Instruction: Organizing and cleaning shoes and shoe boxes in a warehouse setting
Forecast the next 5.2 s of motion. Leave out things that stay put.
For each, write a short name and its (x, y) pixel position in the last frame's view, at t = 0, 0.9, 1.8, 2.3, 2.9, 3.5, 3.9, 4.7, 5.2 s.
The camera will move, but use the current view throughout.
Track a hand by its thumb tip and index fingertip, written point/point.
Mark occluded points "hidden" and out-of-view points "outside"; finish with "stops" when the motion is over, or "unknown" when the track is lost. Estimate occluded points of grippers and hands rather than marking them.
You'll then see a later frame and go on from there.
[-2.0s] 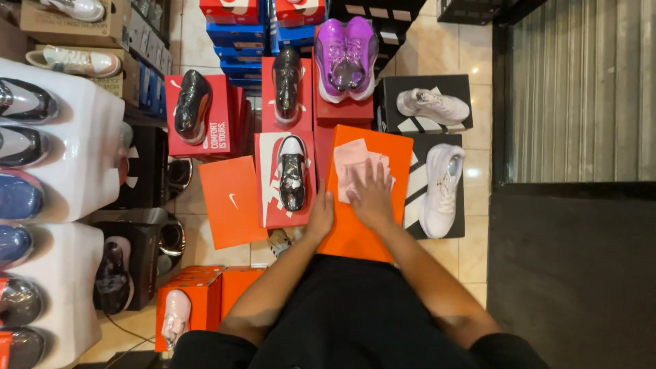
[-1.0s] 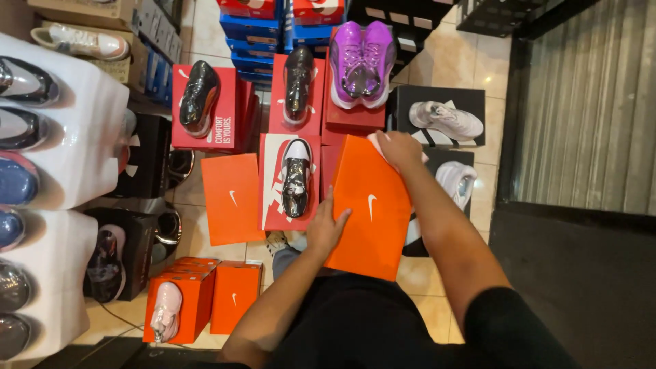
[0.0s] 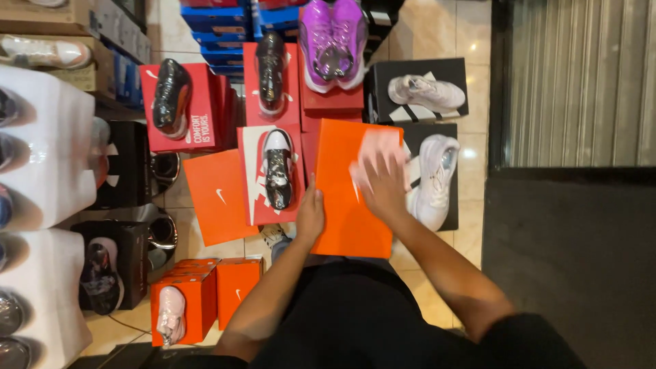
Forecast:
orange Nike shoe box: (356, 189) (359, 191) (360, 185) (354, 185) (356, 189) (354, 191) (358, 186) (355, 196) (395, 202)
pink cleaning cloth: (379, 156) (396, 180) (392, 259) (382, 254) (354, 234) (316, 157) (312, 209) (304, 236) (430, 193)
left hand: (318, 191)/(315, 175) (328, 195)/(317, 174) (330, 193)/(316, 172) (328, 192)/(313, 171) (356, 247)/(347, 196) (316, 137)/(317, 125) (309, 194)/(308, 179) (302, 223)/(308, 221) (450, 220)/(457, 193)
right hand: (360, 183)/(365, 159) (381, 184)/(389, 169) (415, 252)/(401, 251) (394, 249)/(396, 245) (369, 225)/(352, 224) (354, 219)/(384, 174) (358, 214)/(388, 173) (370, 205)/(387, 175) (459, 243)/(475, 197)

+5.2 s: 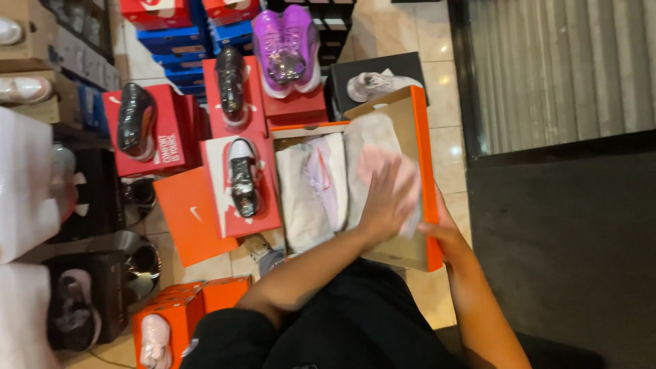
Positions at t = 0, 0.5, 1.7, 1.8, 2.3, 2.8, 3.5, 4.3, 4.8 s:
orange Nike shoe box: (354, 190) (369, 185) (362, 183) (366, 184) (363, 173) (357, 176) (352, 177) (342, 182) (286, 192)
pink cleaning cloth: (387, 176) (376, 156) (411, 151) (420, 174) (400, 178) (408, 153) (411, 201) (310, 217) (270, 215)
white tissue paper: (369, 154) (358, 175) (328, 184) (328, 184) (328, 184) (328, 184) (328, 184) (306, 188) (254, 174)
left hand: (409, 201)/(413, 174) (381, 172)/(379, 141) (426, 158)/(423, 132) (438, 184)/(439, 159) (415, 177)/(412, 159) (432, 161)/(424, 133) (426, 219)/(438, 198) (317, 206)/(298, 186) (274, 198)/(277, 181)
right hand: (420, 222)/(433, 176) (449, 215)/(444, 171) (449, 211)/(440, 170) (454, 209)/(444, 166) (450, 206)/(440, 163) (447, 205)/(435, 163) (446, 199)/(431, 164) (399, 220)/(407, 167) (278, 238)/(292, 186)

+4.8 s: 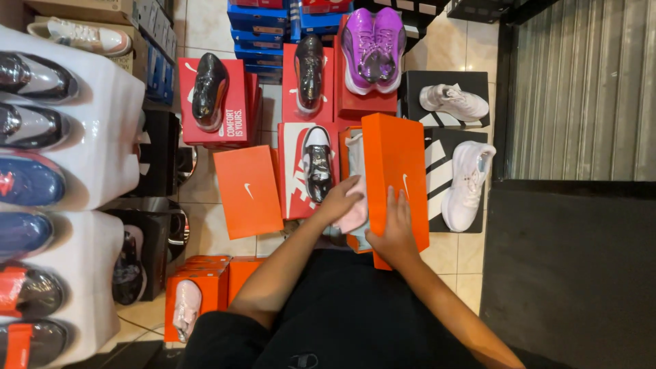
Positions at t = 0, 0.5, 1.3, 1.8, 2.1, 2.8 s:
orange Nike shoe box: (387, 191) (381, 185) (380, 180) (391, 178) (378, 179) (366, 216)
pink cleaning cloth: (353, 208) (341, 226) (337, 199) (399, 193) (397, 194) (398, 174)
left hand: (361, 193)/(361, 177) (353, 216)/(357, 202) (335, 190)/(330, 174) (369, 213)/(346, 189) (359, 224)/(325, 231) (344, 266)/(329, 258)
right hand: (367, 231)/(389, 185) (358, 223)/(384, 181) (353, 211)/(361, 186) (407, 191)/(411, 174) (407, 188)/(406, 163) (399, 161)/(383, 147)

